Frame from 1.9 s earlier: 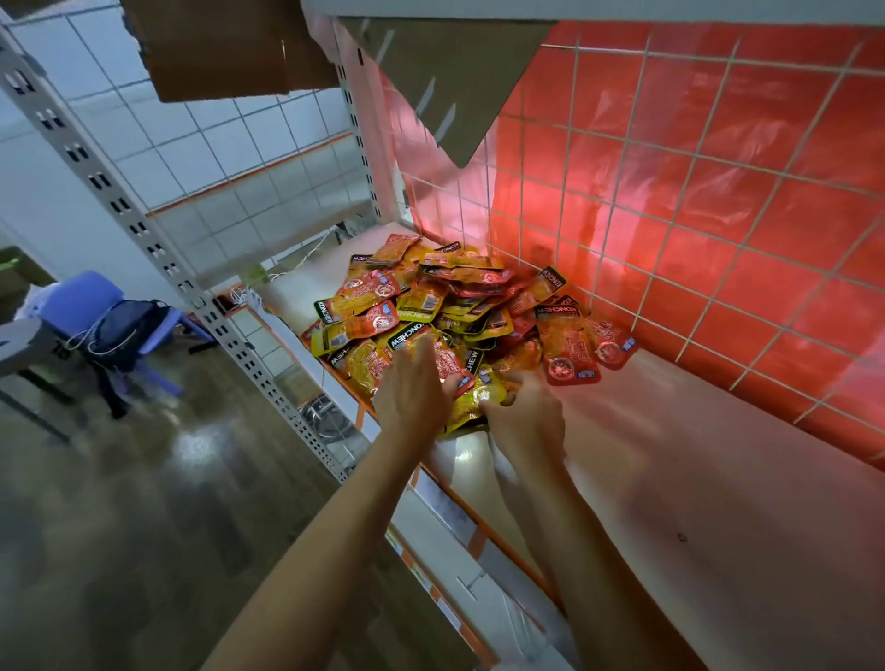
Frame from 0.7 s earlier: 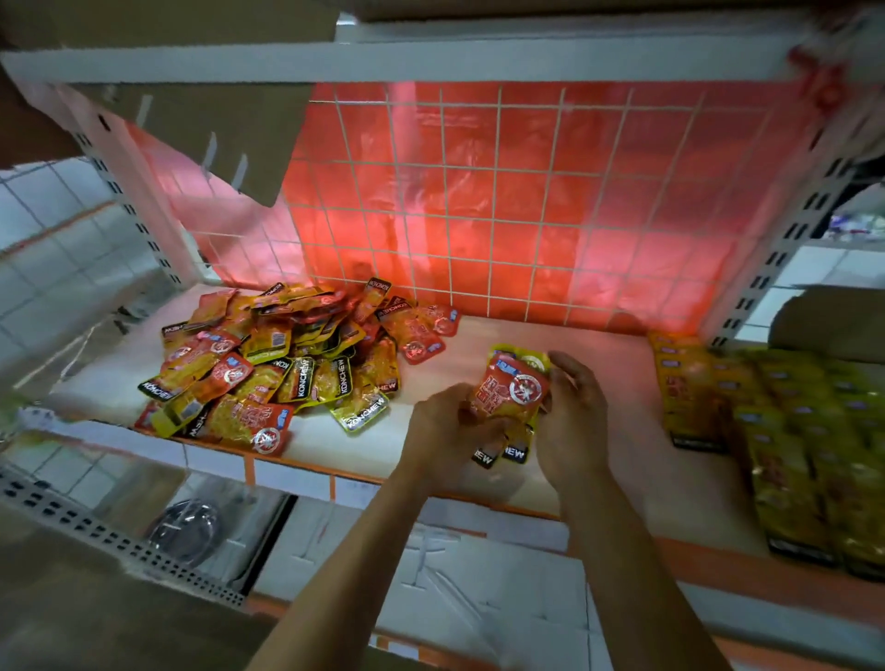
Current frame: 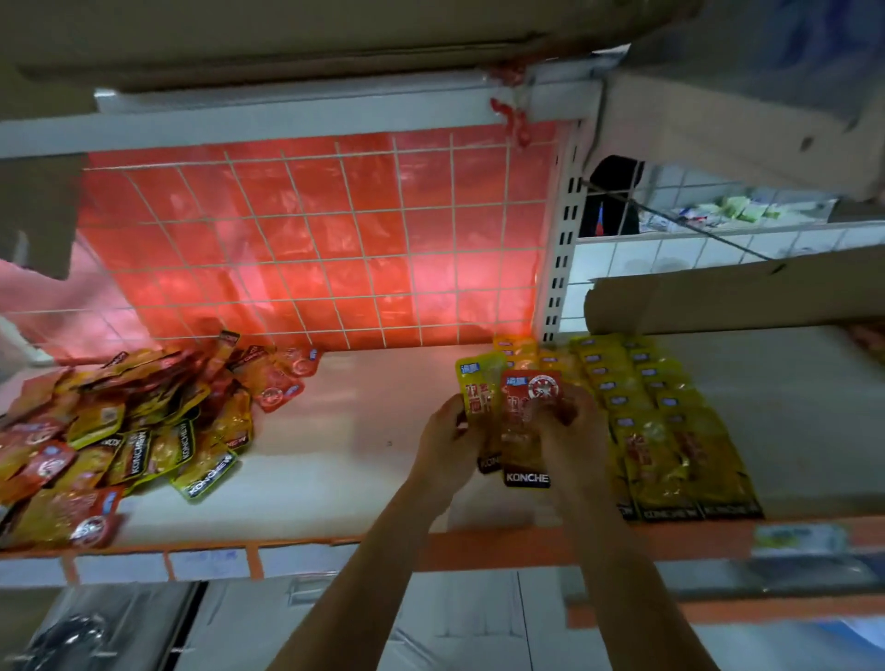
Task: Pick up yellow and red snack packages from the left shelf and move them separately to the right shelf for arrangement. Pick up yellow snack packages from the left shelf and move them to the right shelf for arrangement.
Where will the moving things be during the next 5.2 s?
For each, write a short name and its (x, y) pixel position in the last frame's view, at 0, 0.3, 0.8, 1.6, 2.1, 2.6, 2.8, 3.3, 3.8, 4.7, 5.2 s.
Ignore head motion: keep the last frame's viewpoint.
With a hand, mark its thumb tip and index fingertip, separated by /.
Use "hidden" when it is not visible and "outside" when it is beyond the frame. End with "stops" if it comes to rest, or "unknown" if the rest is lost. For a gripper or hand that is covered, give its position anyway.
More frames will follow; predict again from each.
red snack packet: (527, 426) (600, 424) (644, 428) (675, 438) (778, 398) outside outside stops
yellow snack packet: (481, 408) (514, 418) (531, 415) (523, 412) stops
left hand: (484, 420)/(500, 409) (506, 417)/(502, 409) (522, 409)/(500, 407) (591, 398)/(575, 373) (773, 378)/(747, 371) outside/(883, 349) outside/(879, 345) outside/(876, 337) outside/(875, 348) (737, 384)/(712, 370) (480, 485)/(446, 453)
right hand: (532, 399)/(539, 388) (614, 382)/(614, 381) (652, 388)/(645, 385) (684, 408)/(685, 391) (799, 377)/(800, 355) outside outside outside outside (750, 411)/(729, 390) (502, 511)/(488, 466)

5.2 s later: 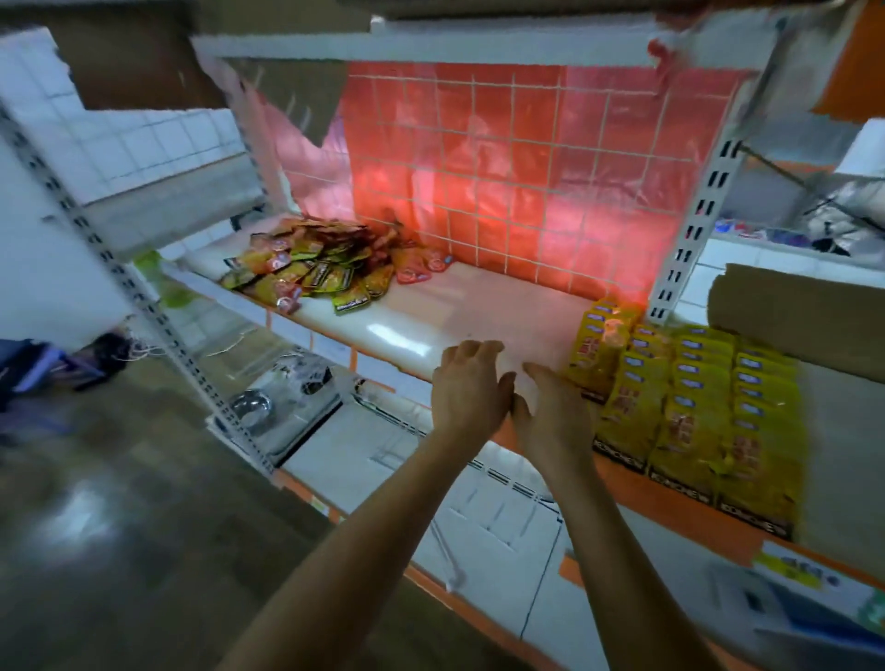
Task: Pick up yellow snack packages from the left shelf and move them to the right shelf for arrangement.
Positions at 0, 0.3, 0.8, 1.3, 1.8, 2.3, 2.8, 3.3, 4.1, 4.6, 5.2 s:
yellow snack packet: (354, 296) (354, 296) (354, 296) (355, 289) (374, 307) (484, 351) (702, 418) (745, 420) (582, 377) (589, 380) hidden
yellow snack packet: (378, 281) (378, 281) (378, 281) (384, 277) (407, 308) (533, 356) (773, 438) (829, 452) (690, 421) (658, 393) (596, 373)
left hand: (511, 370)/(498, 339) (416, 340)/(399, 313) (358, 289)/(327, 292) (368, 298)/(323, 266) (371, 312)/(364, 300) (488, 367)/(485, 345) (706, 436)/(706, 413) (750, 426)/(722, 388) (582, 374)/(568, 354) (594, 371)/(572, 356) (590, 372)/(581, 344)
right hand: (518, 393)/(526, 363) (424, 357)/(437, 330) (379, 284)/(390, 279) (385, 291)/(392, 289) (399, 320)/(399, 321) (530, 380)/(524, 361) (773, 463)/(767, 446) (845, 467)/(835, 457) (690, 436)/(691, 438) (660, 402)/(669, 392) (610, 379)/(612, 363)

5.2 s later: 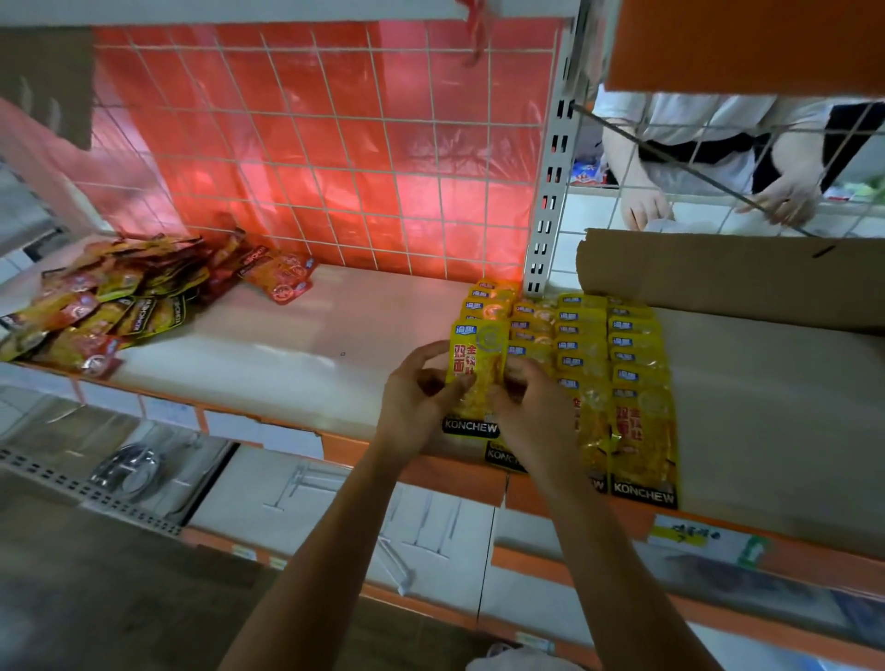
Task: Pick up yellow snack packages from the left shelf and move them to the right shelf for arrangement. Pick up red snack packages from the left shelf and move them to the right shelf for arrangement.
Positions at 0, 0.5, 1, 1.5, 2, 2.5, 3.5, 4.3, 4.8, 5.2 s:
yellow snack packet: (477, 378) (472, 396) (471, 395) (471, 393) hidden hidden (465, 400) stops
red snack packet: (277, 275) (277, 275) (277, 275) (277, 275) (277, 275) (277, 275) (267, 271) (269, 301) (316, 297) (425, 319)
red snack packet: (297, 264) (297, 264) (297, 264) (297, 264) (297, 264) (297, 264) (293, 270) (302, 286) (368, 311) (492, 333)
left hand: (470, 378)/(457, 348) (471, 380)/(448, 367) (474, 379)/(445, 367) (474, 373)/(436, 359) (395, 348)/(383, 328) (420, 350)/(425, 325) (271, 293)/(274, 266) (259, 306)/(249, 277) (312, 300)/(310, 301) (417, 358)/(432, 314)
right hand: (491, 382)/(491, 363) (516, 373)/(514, 349) (517, 375)/(514, 353) (509, 369)/(505, 346) (423, 351)/(418, 329) (438, 344)/(430, 317) (277, 278)/(280, 263) (288, 276)/(302, 274) (339, 307)/(358, 300) (452, 349)/(484, 326)

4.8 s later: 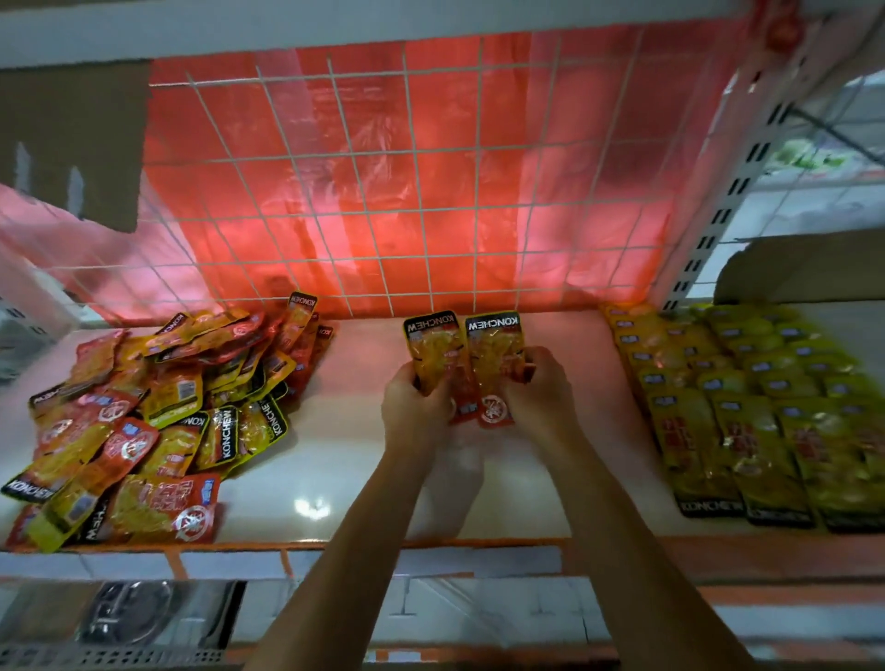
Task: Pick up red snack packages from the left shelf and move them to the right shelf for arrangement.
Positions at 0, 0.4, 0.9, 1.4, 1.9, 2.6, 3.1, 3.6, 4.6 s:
red snack packet: (440, 362) (650, 377) outside outside outside outside outside hidden hidden
red snack packet: (496, 365) (689, 371) outside outside outside outside outside outside outside
left hand: (453, 370)/(443, 370) (671, 427)/(660, 368) outside outside outside outside outside outside outside
right hand: (488, 373)/(506, 359) (691, 404)/(705, 368) outside outside outside outside outside outside outside

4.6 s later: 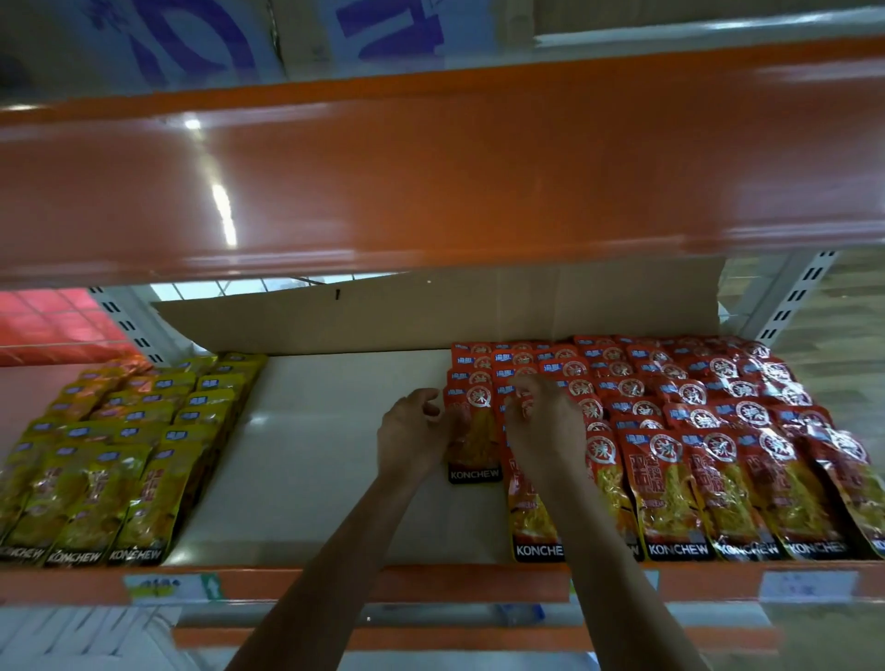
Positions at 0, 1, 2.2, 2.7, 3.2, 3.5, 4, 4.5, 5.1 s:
red snack packet: (474, 433) hidden hidden hidden hidden hidden (456, 431) stops
red snack packet: hidden hidden outside outside outside outside outside outside (293, 571)
red snack packet: hidden hidden outside outside outside outside outside outside (321, 643)
left hand: (458, 402)/(434, 386) outside outside outside outside outside outside outside/(46, 602) (325, 543)/(340, 544)
right hand: (512, 396)/(513, 373) (4, 569)/(6, 522) outside outside outside outside outside outside (366, 622)/(370, 596)

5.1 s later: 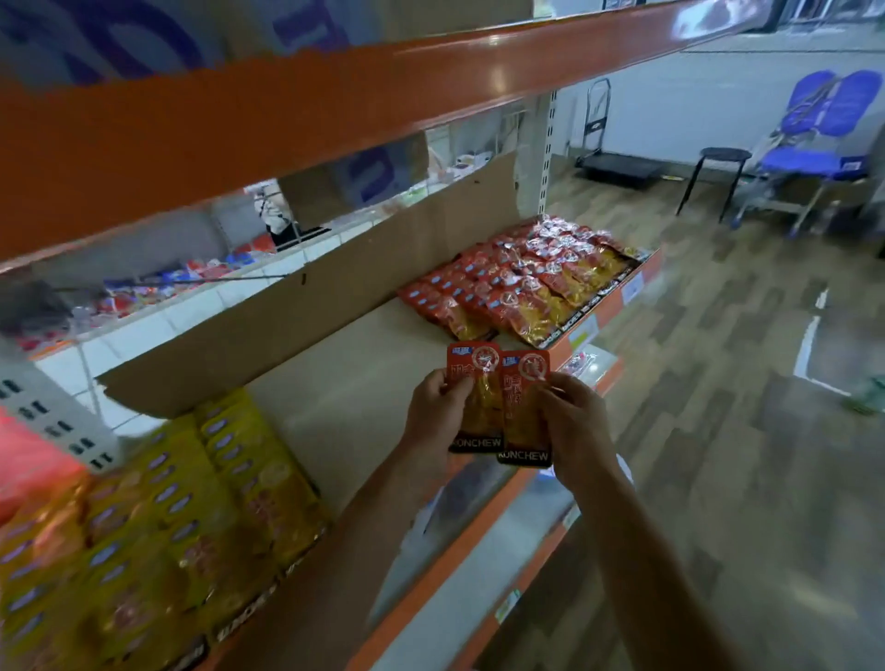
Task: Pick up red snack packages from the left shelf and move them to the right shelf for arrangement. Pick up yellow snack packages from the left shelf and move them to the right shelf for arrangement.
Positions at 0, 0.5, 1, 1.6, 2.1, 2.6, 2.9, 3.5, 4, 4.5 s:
red snack packet: (476, 398) (473, 332) (480, 329) (489, 317) hidden hidden hidden hidden hidden hidden
red snack packet: (524, 407) (525, 315) (518, 290) (512, 294) (498, 326) (508, 329) (508, 328) (501, 332) hidden hidden
left hand: (478, 373)/(477, 381) (461, 320)/(460, 331) (461, 323)/(453, 328) (468, 295)/(457, 303) (478, 322)/(462, 325) (486, 326)/(453, 328) (484, 327)/(450, 329) (387, 397)/(365, 390) outside outside
right hand: (529, 390)/(521, 378) (529, 302)/(524, 294) (513, 274)/(508, 269) (506, 283)/(498, 276) (503, 288)/(491, 282) (504, 294)/(491, 293) (502, 293)/(489, 295) (405, 383)/(386, 374) outside outside

